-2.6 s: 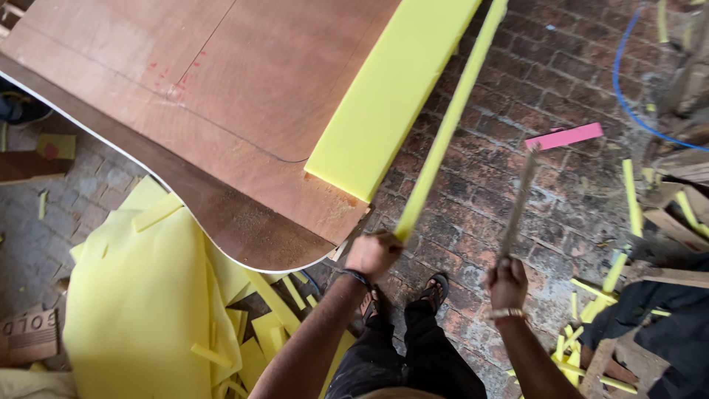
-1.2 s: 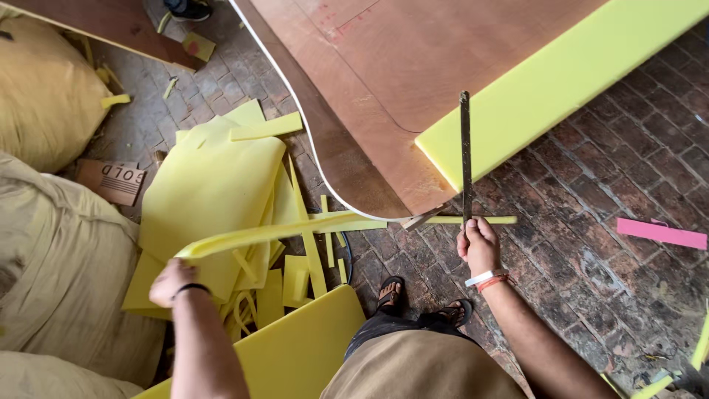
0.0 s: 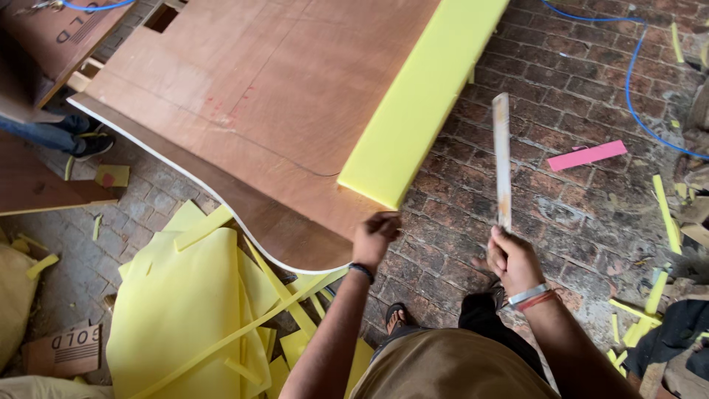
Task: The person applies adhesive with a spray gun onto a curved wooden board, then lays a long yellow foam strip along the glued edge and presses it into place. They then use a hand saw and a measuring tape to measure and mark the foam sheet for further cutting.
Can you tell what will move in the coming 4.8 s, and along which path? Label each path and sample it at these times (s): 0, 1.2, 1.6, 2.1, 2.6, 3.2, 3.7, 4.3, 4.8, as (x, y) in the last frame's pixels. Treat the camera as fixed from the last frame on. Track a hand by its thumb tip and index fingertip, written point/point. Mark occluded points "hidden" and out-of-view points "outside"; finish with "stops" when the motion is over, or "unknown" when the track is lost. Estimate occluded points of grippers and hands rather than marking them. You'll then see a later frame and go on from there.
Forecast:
metal hacksaw blade: (503, 164) outside outside outside outside (438, 156) (467, 362) outside outside
left hand: (391, 221)/(398, 218) outside outside outside (644, 50)/(642, 57) (495, 253)/(492, 248) (567, 377)/(562, 370) outside outside
right hand: (497, 228)/(492, 243) outside outside outside (701, 8)/(692, 15) (494, 168)/(493, 173) (509, 313)/(505, 316) outside outside

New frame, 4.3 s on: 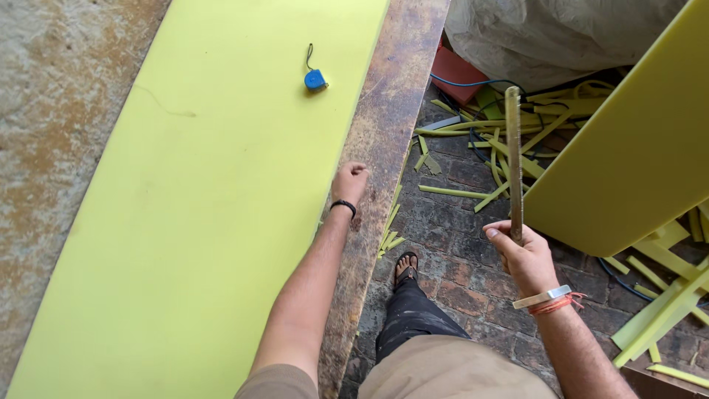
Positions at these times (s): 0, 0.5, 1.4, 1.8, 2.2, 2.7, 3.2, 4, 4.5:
metal hacksaw blade: (515, 166) (547, 193) outside outside outside outside outside outside outside
blue tape measure: (315, 80) (320, 91) outside outside outside outside outside outside outside
left hand: (367, 170)/(364, 166) (317, 106)/(318, 88) outside outside outside outside outside outside outside
right hand: (491, 234)/(488, 233) (514, 245)/(511, 246) outside outside outside outside outside outside outside

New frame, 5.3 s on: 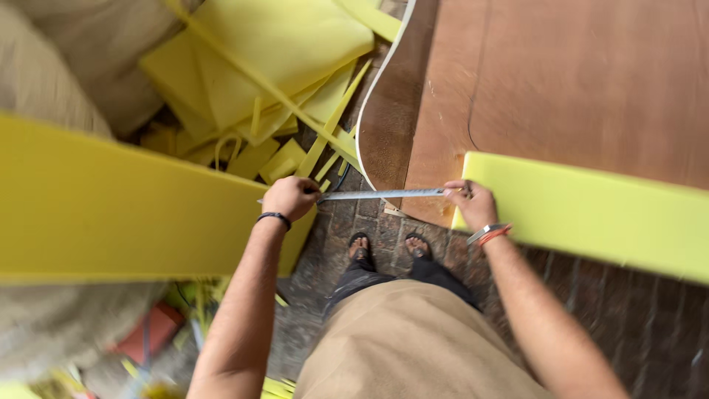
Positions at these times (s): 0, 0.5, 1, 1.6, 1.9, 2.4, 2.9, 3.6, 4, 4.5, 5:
metal hacksaw blade: (452, 155) (258, 189) outside outside outside outside outside outside outside outside outside
blue tape measure: (304, 197) outside outside outside outside outside outside outside outside outside outside
left hand: (319, 196)/(318, 192) (265, 392)/(267, 388) outside outside outside outside outside outside outside outside outside
right hand: (445, 191)/(446, 185) (297, 229)/(292, 221) outside outside outside outside outside outside outside outside outside

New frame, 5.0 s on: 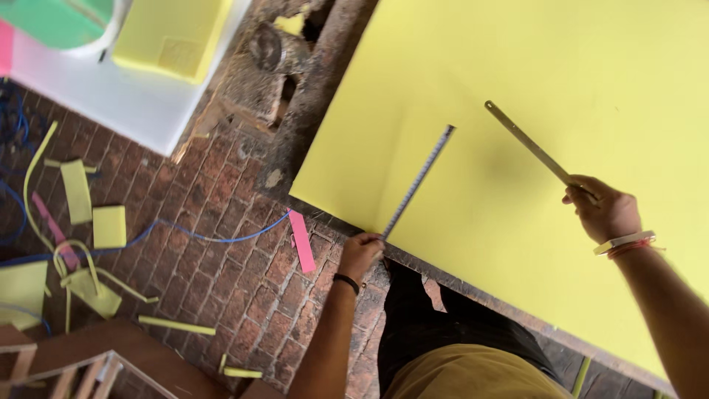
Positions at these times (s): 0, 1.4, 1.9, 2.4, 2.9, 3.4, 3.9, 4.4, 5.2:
metal hacksaw blade: (536, 150) outside outside outside outside outside outside outside outside
blue tape measure: (371, 254) (577, 347) (577, 347) (567, 341) (559, 338) (565, 342) outside outside outside
left hand: (382, 243)/(385, 241) (584, 331)/(583, 328) (584, 330)/(582, 326) (573, 326)/(574, 323) (562, 324)/(564, 320) (569, 327)/(569, 322) outside outside outside
right hand: (572, 192)/(570, 184) outside outside outside outside outside outside outside outside

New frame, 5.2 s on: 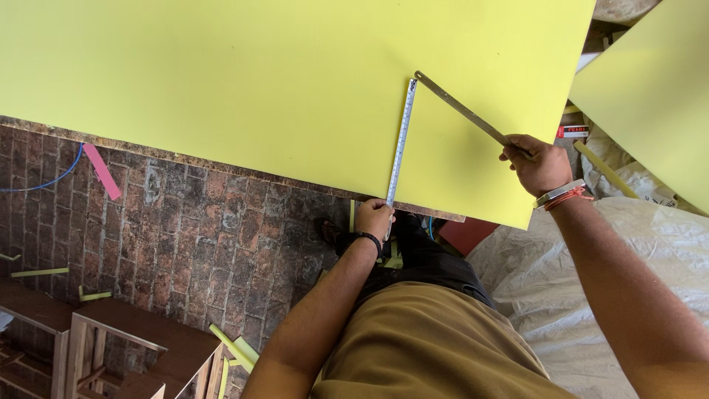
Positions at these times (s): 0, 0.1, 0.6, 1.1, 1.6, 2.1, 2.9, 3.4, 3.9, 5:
metal hacksaw blade: (465, 112) (464, 111) (460, 81) (451, 76) (466, 76) (323, 50) (62, 167) outside outside outside
blue tape measure: (384, 225) (384, 225) (383, 223) (385, 222) (379, 222) (310, 209) (137, 191) (122, 18) outside outside
left hand: (391, 204)/(392, 203) (391, 204)/(392, 202) (387, 202)/(389, 203) (388, 201)/(390, 201) (382, 201)/(385, 200) (291, 187)/(301, 187) (75, 179)/(95, 179) outside/(25, 146) outside outside
right hand: (505, 150)/(505, 142) (508, 142)/(507, 134) (511, 99)/(510, 91) (505, 83)/(500, 75) (521, 78)/(517, 71) (357, 98)/(359, 87) (106, 187)/(110, 175) (66, 9)/(82, 9) outside outside

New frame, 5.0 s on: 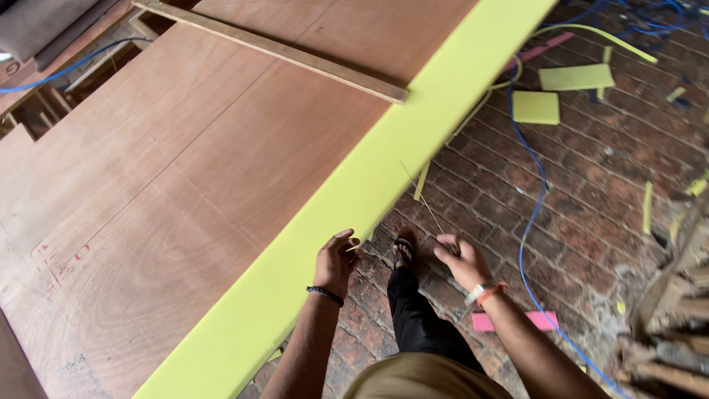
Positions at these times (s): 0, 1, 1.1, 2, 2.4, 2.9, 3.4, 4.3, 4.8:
metal hacksaw blade: (428, 207) (345, 65) (362, 74) outside outside outside outside outside outside
long wooden slat: (266, 47) (264, 19) (268, 15) (511, 229) outside outside outside outside outside
left hand: (344, 237)/(350, 232) (311, 177)/(318, 176) (314, 171)/(321, 170) (462, 274)/(470, 279) outside outside outside outside outside
right hand: (440, 249)/(440, 237) (359, 96)/(366, 101) (374, 105)/(382, 109) outside outside outside outside outside outside

